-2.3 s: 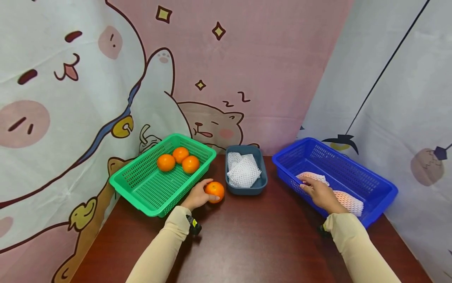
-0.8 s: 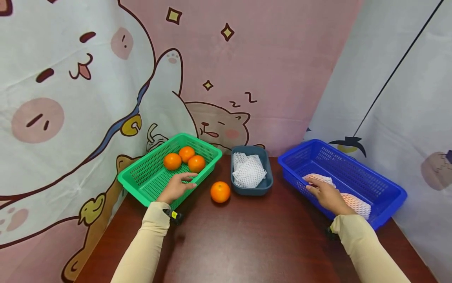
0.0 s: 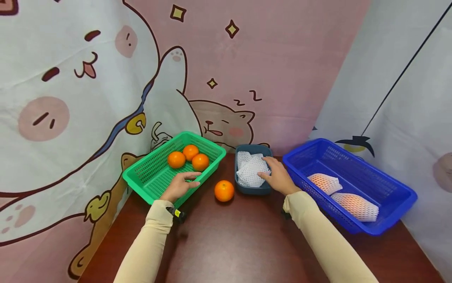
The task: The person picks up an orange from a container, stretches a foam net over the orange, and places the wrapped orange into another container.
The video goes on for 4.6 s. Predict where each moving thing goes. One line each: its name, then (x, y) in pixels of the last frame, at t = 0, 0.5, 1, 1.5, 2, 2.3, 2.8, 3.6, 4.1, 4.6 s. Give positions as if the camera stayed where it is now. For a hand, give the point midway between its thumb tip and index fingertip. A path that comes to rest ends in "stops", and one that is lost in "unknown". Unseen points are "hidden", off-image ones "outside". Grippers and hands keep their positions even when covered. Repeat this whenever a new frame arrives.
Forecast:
white foam net sleeve: (253, 171) (251, 170) (252, 169) (250, 167) (246, 171) (241, 180) (241, 187) (243, 190) (243, 191) (247, 194)
left hand: (205, 179) (205, 179) (205, 179) (205, 179) (221, 170) (243, 179) (241, 178) (242, 181) (241, 180) (232, 185)
right hand: (266, 166) (252, 174) (255, 174) (260, 160) (255, 167) (248, 173) (243, 178) (248, 181) (247, 185) (249, 190)

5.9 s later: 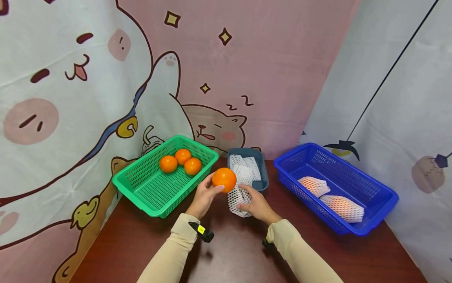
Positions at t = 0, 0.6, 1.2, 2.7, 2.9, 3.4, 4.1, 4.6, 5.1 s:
orange: (224, 180) (237, 193) (231, 195) (226, 195) (225, 195) (225, 195) (233, 201) (235, 203) (237, 205)
white foam net sleeve: (239, 201) (240, 207) (241, 194) (228, 195) (226, 195) (225, 196) (230, 202) (232, 204) (234, 205)
left hand: (227, 179) (239, 191) (231, 189) (232, 190) (230, 190) (228, 191) (233, 194) stops
right hand: (242, 196) (242, 194) (246, 190) (240, 193) (235, 198) (238, 196) (235, 203) (238, 205) (240, 206)

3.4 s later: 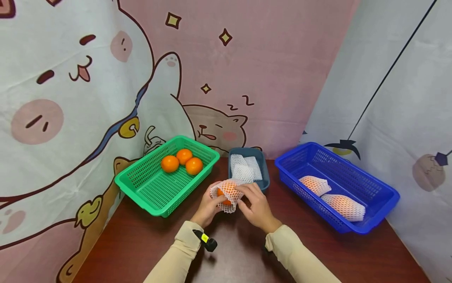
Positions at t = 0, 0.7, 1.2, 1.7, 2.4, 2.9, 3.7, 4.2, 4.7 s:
orange: (227, 194) (234, 200) (236, 202) (238, 204) (246, 204) (247, 205) (266, 180) (300, 158) (294, 160)
white foam net sleeve: (227, 195) (232, 201) (234, 203) (236, 204) (243, 204) (244, 205) (265, 179) (297, 156) (292, 160)
left hand: (229, 190) (235, 194) (236, 195) (236, 194) (208, 173) (200, 184) stops
right hand: (239, 195) (237, 202) (239, 204) (241, 205) (248, 205) (249, 206) (269, 181) (303, 157) (299, 160)

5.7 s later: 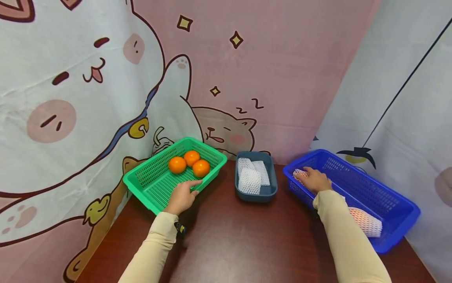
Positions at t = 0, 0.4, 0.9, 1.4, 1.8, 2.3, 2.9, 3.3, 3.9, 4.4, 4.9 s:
orange: (177, 165) (177, 165) (177, 165) (177, 165) (177, 165) (178, 164) (179, 166) (177, 174) (184, 162) (205, 165) (224, 188)
left hand: (206, 187) (205, 186) (205, 187) (205, 186) (200, 173) (185, 163) (187, 168) (185, 172) (190, 163) (213, 165) (232, 187)
right hand: (307, 170) (306, 170) (310, 190) stops

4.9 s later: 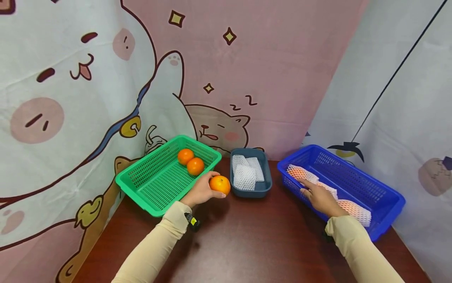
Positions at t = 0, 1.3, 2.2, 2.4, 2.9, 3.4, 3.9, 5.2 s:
orange: (220, 186) (221, 196) stops
left hand: (227, 185) (226, 191) (203, 179) stops
right hand: (305, 185) (306, 185) (305, 185) (305, 185) (299, 176) (258, 170) (257, 174) (264, 182)

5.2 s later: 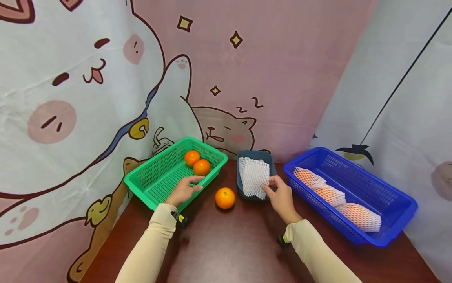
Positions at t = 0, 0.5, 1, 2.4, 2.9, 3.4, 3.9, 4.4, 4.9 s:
orange: (225, 198) (225, 198) (225, 198) (225, 198) (225, 198) (225, 198) (225, 198) (226, 197) (231, 189)
white foam net sleeve: (256, 178) (251, 199) (249, 202) (246, 204) (251, 205) (251, 207) (253, 207) (254, 208) (255, 210)
left hand: (208, 183) (220, 181) (248, 189) (253, 204) (252, 201) (252, 199) (233, 190) (233, 196) (234, 186)
right hand: (270, 184) (266, 203) (264, 206) (251, 202) (256, 202) (257, 204) (259, 205) (259, 208) (260, 209)

